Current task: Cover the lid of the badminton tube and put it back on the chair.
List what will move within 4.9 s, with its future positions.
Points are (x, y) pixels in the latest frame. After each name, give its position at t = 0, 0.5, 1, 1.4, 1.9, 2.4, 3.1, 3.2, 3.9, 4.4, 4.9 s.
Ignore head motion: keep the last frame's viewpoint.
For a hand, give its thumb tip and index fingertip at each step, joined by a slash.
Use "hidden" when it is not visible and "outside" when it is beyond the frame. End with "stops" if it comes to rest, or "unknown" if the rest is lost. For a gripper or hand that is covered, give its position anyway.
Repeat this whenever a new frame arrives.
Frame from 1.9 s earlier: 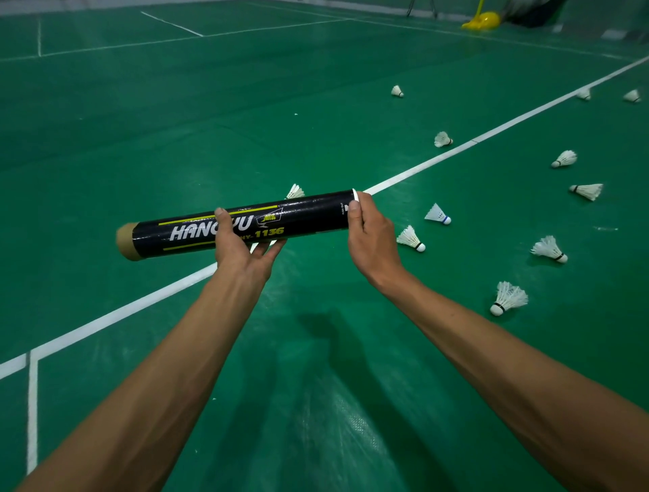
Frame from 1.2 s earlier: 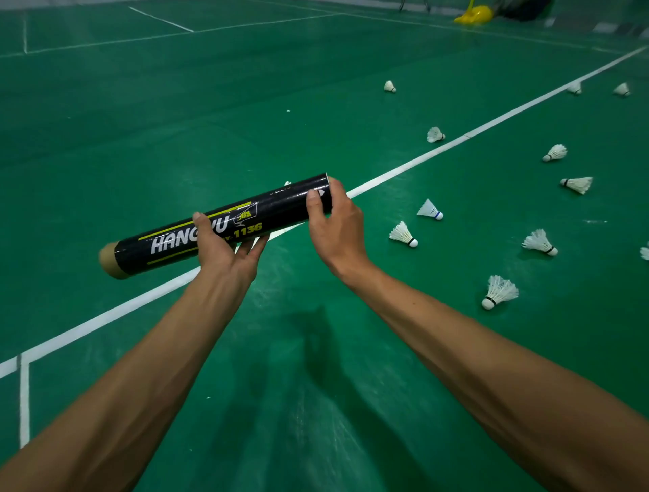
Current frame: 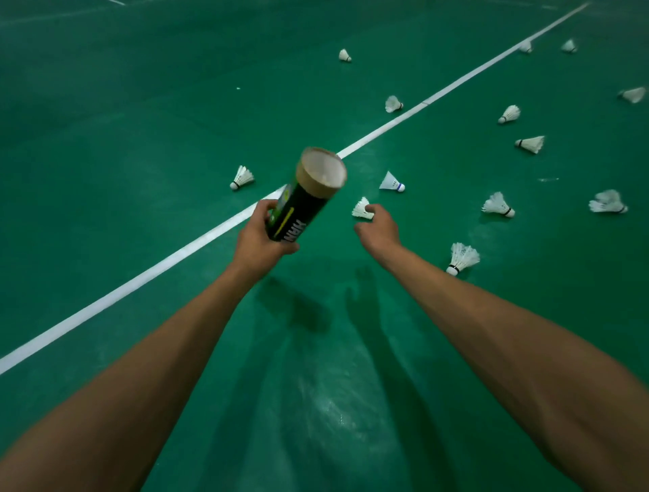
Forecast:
black HANGYU shuttlecock tube: (302, 198) (337, 237) (332, 238) (307, 218) (262, 222) (253, 209) (286, 187) (282, 191) (251, 192) (251, 186) (229, 174)
white feather shuttlecock: (461, 259) (468, 258) (428, 230) (457, 173) (427, 163) hidden hidden hidden hidden hidden hidden
white feather shuttlecock: (363, 209) (363, 209) (363, 209) (363, 209) (363, 209) (363, 209) (363, 209) (363, 209) (363, 209) (352, 220) (283, 137)
left hand: (299, 248)/(282, 212) (330, 260)/(334, 221) (324, 259)/(323, 225) (311, 242)/(303, 203) (267, 249)/(251, 212) (251, 231)/(239, 193) (284, 207)/(275, 175) (281, 212)/(274, 179) (251, 210)/(244, 176) (250, 206)/(240, 173) (232, 192)/(221, 160)
right hand: (359, 229)/(364, 211) (434, 251)/(452, 238) (424, 238)/(425, 239) (390, 208)/(385, 208) (339, 174)/(337, 208) (269, 231)/(275, 208) (340, 185)/(335, 168) (340, 185)/(340, 172) (354, 221)/(355, 201) (357, 210)/(355, 211) (283, 134)/(284, 132)

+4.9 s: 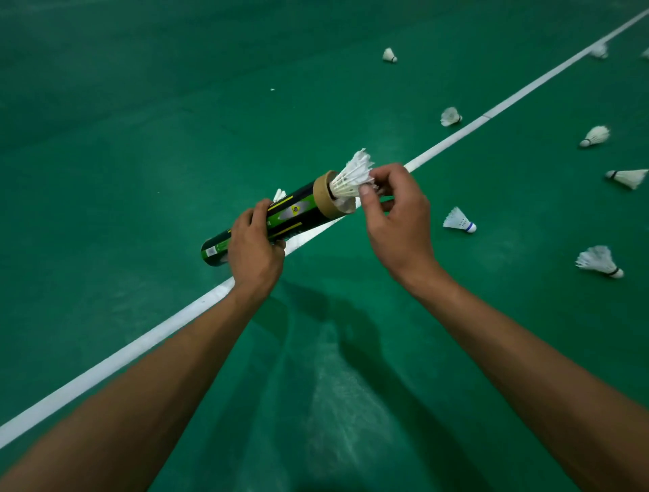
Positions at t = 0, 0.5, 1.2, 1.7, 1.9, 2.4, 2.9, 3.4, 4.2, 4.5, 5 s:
black HANGYU shuttlecock tube: (278, 220) (276, 208) (259, 221) (271, 211) (287, 194) (360, 8) hidden hidden hidden hidden hidden
white feather shuttlecock: (351, 177) (334, 177) (348, 180) (336, 239) (336, 239) (336, 239) (336, 239) hidden hidden hidden hidden
left hand: (280, 243)/(269, 203) (279, 234)/(263, 191) (263, 244)/(247, 202) (273, 237)/(256, 194) (292, 229)/(272, 185) (386, 119)/(347, 68) unknown
right hand: (367, 188)/(368, 185) (351, 224)/(325, 193) (349, 180)/(349, 199) (321, 221)/(342, 176) (305, 193)/(337, 154) outside unknown

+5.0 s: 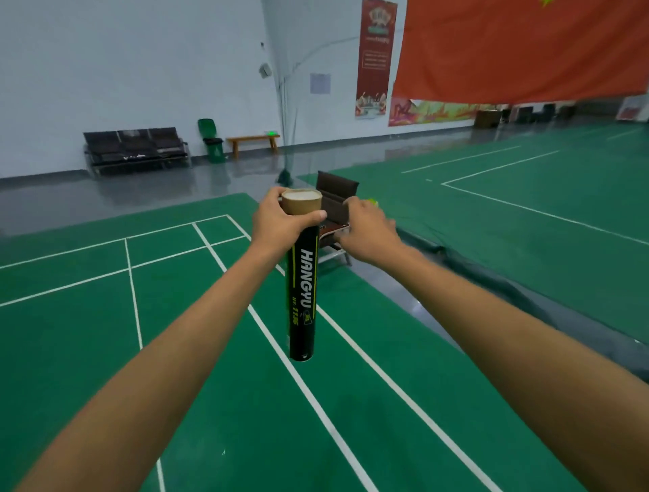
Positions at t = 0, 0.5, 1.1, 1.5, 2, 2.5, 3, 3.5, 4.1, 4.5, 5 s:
black HANGYU shuttlecock tube: (302, 274) (286, 205) (279, 170) (274, 172) (278, 175) (282, 188) (284, 198) (278, 216) (280, 217) (290, 197) (297, 165)
white round tube lid: hidden hidden (297, 230) (297, 230) (297, 230) (297, 230) (297, 230) (297, 230) (295, 228) (298, 196) (307, 156)
left hand: (325, 213)/(296, 198) (307, 173)/(291, 161) (291, 148)/(279, 141) (285, 155)/(276, 150) (291, 166)/(285, 160) (292, 184)/(288, 181) (292, 199)/(290, 196) (290, 217)/(290, 214) (291, 219)/(290, 216) (296, 196)/(295, 195) (306, 158)/(307, 152)
right hand: (335, 233)/(344, 213) (319, 182)/(326, 168) (289, 152)/(297, 144) (284, 158)/(290, 151) (292, 168)/(296, 163) (296, 186)/(299, 185) (295, 202)/(297, 202) (295, 225)/(296, 224) (294, 228)/(296, 227) (295, 193)/(297, 195) (307, 153)/(307, 155)

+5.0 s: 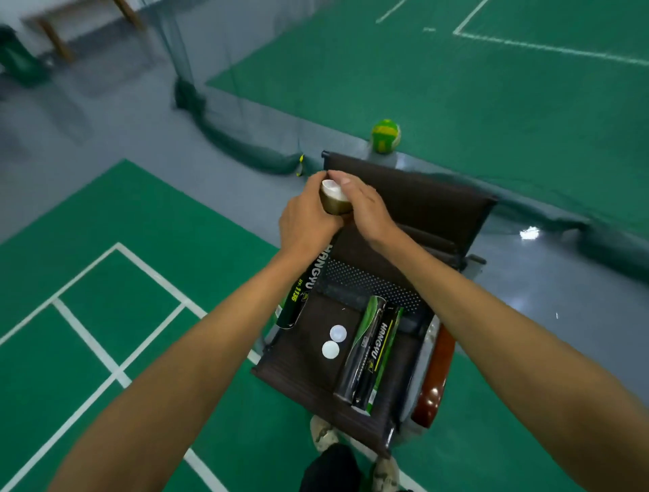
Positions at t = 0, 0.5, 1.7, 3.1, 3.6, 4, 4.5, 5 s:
black HANGYU shuttlecock tube: (311, 264) (383, 239) (373, 255) (300, 240) (312, 289) (301, 304) (302, 321) (311, 313)
white round tube lid: (336, 190) (417, 128) (358, 149) (240, 226) hidden hidden hidden hidden
left hand: (349, 215)/(332, 175) (450, 156)/(417, 116) (393, 166)/(345, 147) (257, 218)/(254, 231) (268, 320)/(282, 341) (278, 356)/(298, 373) (288, 371)/(299, 385) (314, 335)/(312, 347)
right hand: (340, 186)/(330, 181) (422, 119)/(404, 139) (347, 290)/(369, 262) (359, 250)/(365, 256) (347, 264)/(355, 259) (316, 280)/(320, 267) (314, 303)/(321, 290) (322, 317)/(328, 303)

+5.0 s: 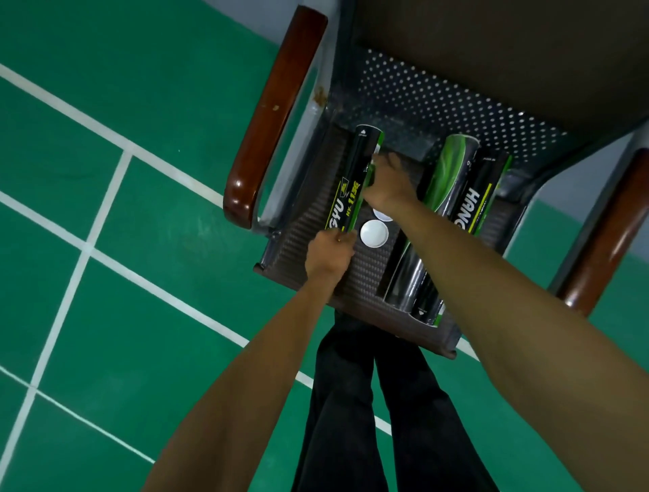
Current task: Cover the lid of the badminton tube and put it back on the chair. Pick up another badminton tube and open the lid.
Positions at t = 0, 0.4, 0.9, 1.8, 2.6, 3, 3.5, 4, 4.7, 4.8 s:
green and grey shuttlecock tube: (432, 221) (430, 221) (461, 190) hidden hidden hidden hidden hidden outside outside
left hand: (353, 231)/(350, 251) (400, 244)/(389, 230) (505, 131)/(458, 130) unknown
right hand: (363, 192)/(372, 161) (419, 211)/(453, 203) (437, 194)/(484, 182) unknown

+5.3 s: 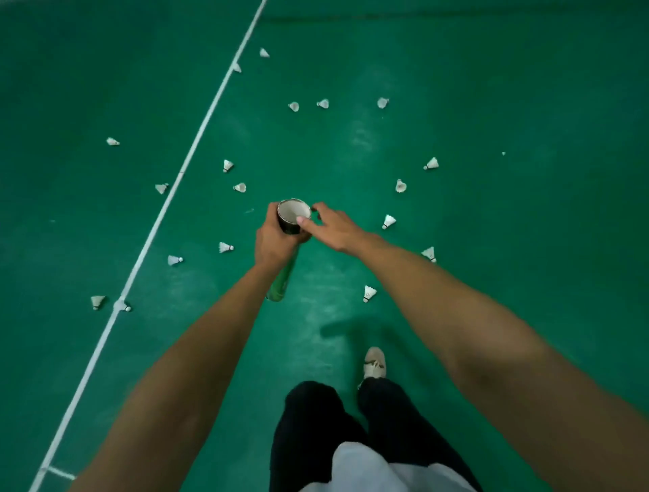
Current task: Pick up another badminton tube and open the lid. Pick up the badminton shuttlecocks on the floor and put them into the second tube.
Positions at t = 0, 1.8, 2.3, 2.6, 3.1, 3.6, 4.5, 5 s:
green and grey shuttlecock tube: (286, 249) (342, 259) (348, 243) (368, 237) (370, 233) (385, 245) (393, 244) (379, 237)
white feather shuttlecock: (369, 293) (369, 284) (379, 224) hidden hidden hidden hidden hidden
frayed white feather shuttlecock: (441, 287) (441, 287) (441, 287) (441, 287) (441, 287) (441, 287) (431, 237) (399, 230)
left hand: (313, 232)/(292, 214) (361, 267)/(363, 252) (368, 238)/(363, 225) (387, 237)/(386, 226) (388, 237)/(390, 223) (405, 257)/(412, 244) (411, 252)/(413, 237) (397, 240)/(392, 225)
right hand: (296, 220)/(313, 215) (368, 280)/(373, 278) (383, 221)/(384, 222) (382, 223)/(384, 230) (379, 230)/(381, 233) (435, 256)/(434, 259) (436, 240)/(433, 241) (401, 230)/(405, 236)

